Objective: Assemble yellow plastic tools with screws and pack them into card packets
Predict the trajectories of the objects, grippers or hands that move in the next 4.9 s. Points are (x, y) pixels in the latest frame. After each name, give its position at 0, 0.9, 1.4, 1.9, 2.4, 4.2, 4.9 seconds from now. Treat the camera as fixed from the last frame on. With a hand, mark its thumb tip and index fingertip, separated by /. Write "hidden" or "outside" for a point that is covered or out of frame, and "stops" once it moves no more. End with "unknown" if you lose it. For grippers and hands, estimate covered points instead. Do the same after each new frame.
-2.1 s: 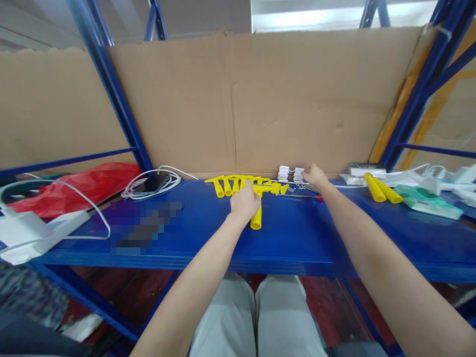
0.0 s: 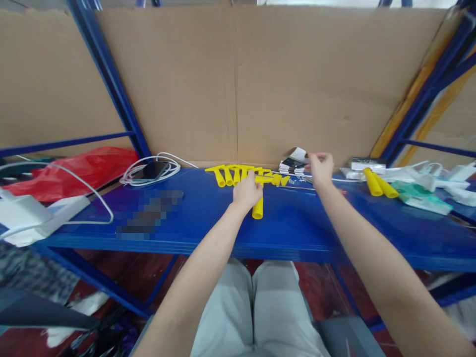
yellow plastic scraper: (259, 198) (257, 195) (258, 197) (251, 174) hidden (255, 176) (261, 180)
black and white card packet: (299, 156) (298, 163) (291, 166) (288, 164) (276, 175) (263, 184) (267, 179)
left hand: (257, 184)/(254, 177) (254, 184)/(253, 186) (262, 192)/(259, 198) (254, 169)/(259, 173) unknown
right hand: (309, 155)/(313, 153) (300, 171)/(305, 168) (294, 174)/(297, 167) (293, 169)/(292, 166) (286, 170)/(286, 171) (262, 184)/(265, 178) (264, 180)/(267, 176)

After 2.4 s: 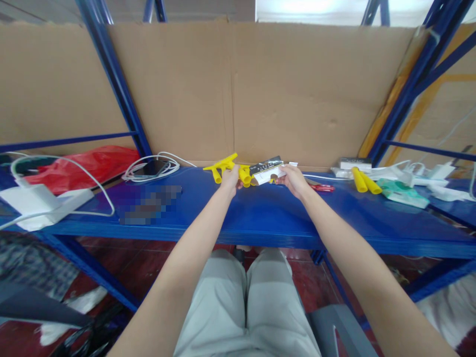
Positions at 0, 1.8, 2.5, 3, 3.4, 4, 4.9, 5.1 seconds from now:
yellow plastic scraper: hidden (250, 174) (255, 177) (259, 178) (263, 180) (274, 187) (280, 190) (285, 188)
black and white card packet: (268, 172) (256, 178) (259, 175) (261, 176) (263, 177) (263, 179) (265, 171) (265, 172)
right hand: (278, 168)/(278, 168) (255, 179)/(258, 175) (257, 176)/(260, 173) (260, 178)/(262, 173) (264, 180)/(266, 176) (266, 181)/(265, 179) (271, 173)/(271, 171) (270, 172)/(271, 171)

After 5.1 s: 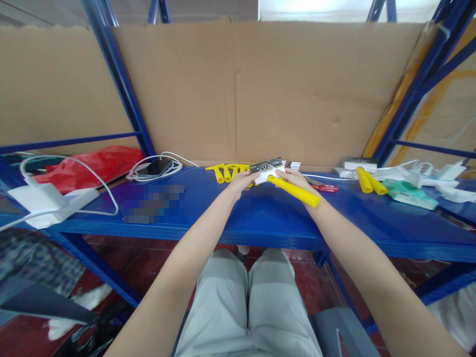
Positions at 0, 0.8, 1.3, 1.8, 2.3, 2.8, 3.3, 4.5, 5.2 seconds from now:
yellow plastic scraper: (287, 187) (291, 184) (287, 188) (283, 181) (276, 183) (273, 192) (275, 192) (277, 191) (308, 178)
black and white card packet: (268, 172) (276, 164) (268, 170) (268, 174) (264, 172) (256, 169) (257, 169) (263, 167) (305, 157)
left hand: (261, 173)/(259, 175) (264, 167)/(257, 161) (274, 183)/(270, 168) (272, 181)/(268, 168) (263, 170)/(262, 168) (261, 169)/(261, 168) (263, 170)/(262, 168) (262, 168)/(262, 168) (267, 181)/(266, 168)
right hand: (273, 171)/(274, 171) (280, 165)/(283, 167) (275, 170)/(275, 171) (275, 163)/(274, 165) (274, 166)/(275, 168) (263, 184)/(263, 173) (263, 189)/(258, 172) (266, 187)/(259, 170) (299, 173)/(301, 159)

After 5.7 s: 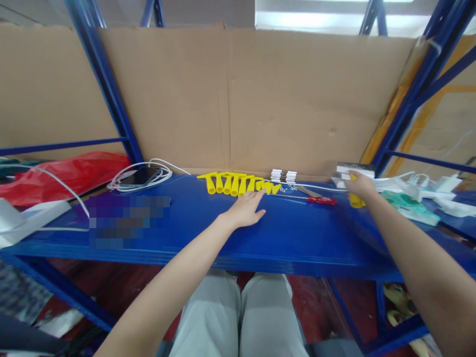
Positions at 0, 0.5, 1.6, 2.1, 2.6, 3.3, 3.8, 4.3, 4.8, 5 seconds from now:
yellow plastic scraper: (338, 191) (362, 191) (367, 189) (367, 190) (367, 191) (365, 193) (367, 193) stops
black and white card packet: (329, 174) (349, 179) (357, 172) (359, 172) (362, 173) stops
left hand: (264, 210)/(265, 189) (262, 217)/(265, 196) (261, 218)/(265, 199) (263, 218)/(265, 199) (263, 218)/(264, 200) (264, 217)/(266, 201) (264, 207)/(267, 200) (250, 185)/(253, 180) (233, 182)/(234, 175) (237, 183)/(238, 178)

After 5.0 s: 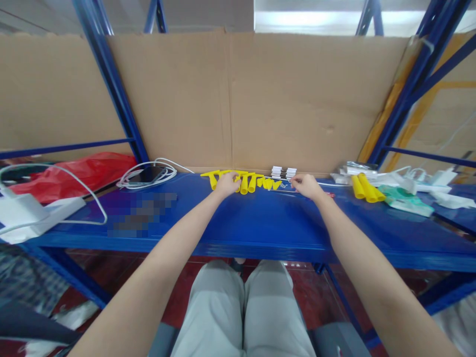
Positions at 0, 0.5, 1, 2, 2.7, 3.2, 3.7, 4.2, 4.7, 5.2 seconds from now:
yellow plastic scraper: (238, 178) (238, 178) (238, 178) (238, 178) (234, 173) (271, 175) (281, 178) (280, 179) (280, 179) (274, 183)
left hand: (238, 180)/(239, 176) (249, 188)/(248, 184) (251, 187)/(247, 181) (251, 182)/(246, 177) (234, 174)/(240, 171) (263, 182)/(271, 178) (264, 187)/(265, 178) (248, 191)/(253, 186) (249, 190)/(254, 186) (250, 187)/(251, 190)
right hand: (291, 181)/(289, 186) (289, 181)/(287, 187) (288, 181)/(286, 187) (288, 181)/(284, 185) (286, 181)/(282, 184) (274, 188)/(268, 165) (279, 186)/(273, 169) (280, 186)/(274, 170) (280, 186)/(274, 170) (274, 189)/(266, 173)

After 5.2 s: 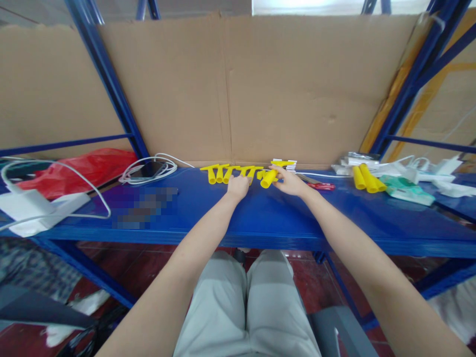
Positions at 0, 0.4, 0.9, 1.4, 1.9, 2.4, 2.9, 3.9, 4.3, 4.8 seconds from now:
yellow plastic scraper: (273, 175) (263, 184) (249, 193) (242, 192) (241, 182) stops
thin metal blade: hidden hidden hidden hidden hidden (303, 178) (303, 178) (306, 180) (303, 164) (285, 179)
left hand: (249, 180)/(251, 183) (250, 176)/(251, 178) (258, 176)/(256, 170) (256, 181)/(258, 172) (246, 178)/(252, 170) (249, 175)/(254, 170) stops
right hand: (274, 181)/(266, 166) (266, 191)/(255, 174) (254, 200)/(245, 188) (248, 201)/(242, 191) (283, 178)/(276, 176) (310, 178)/(311, 175) (310, 181)/(309, 183) (307, 180)/(309, 181) (304, 164)/(306, 165) (280, 169)/(285, 166)

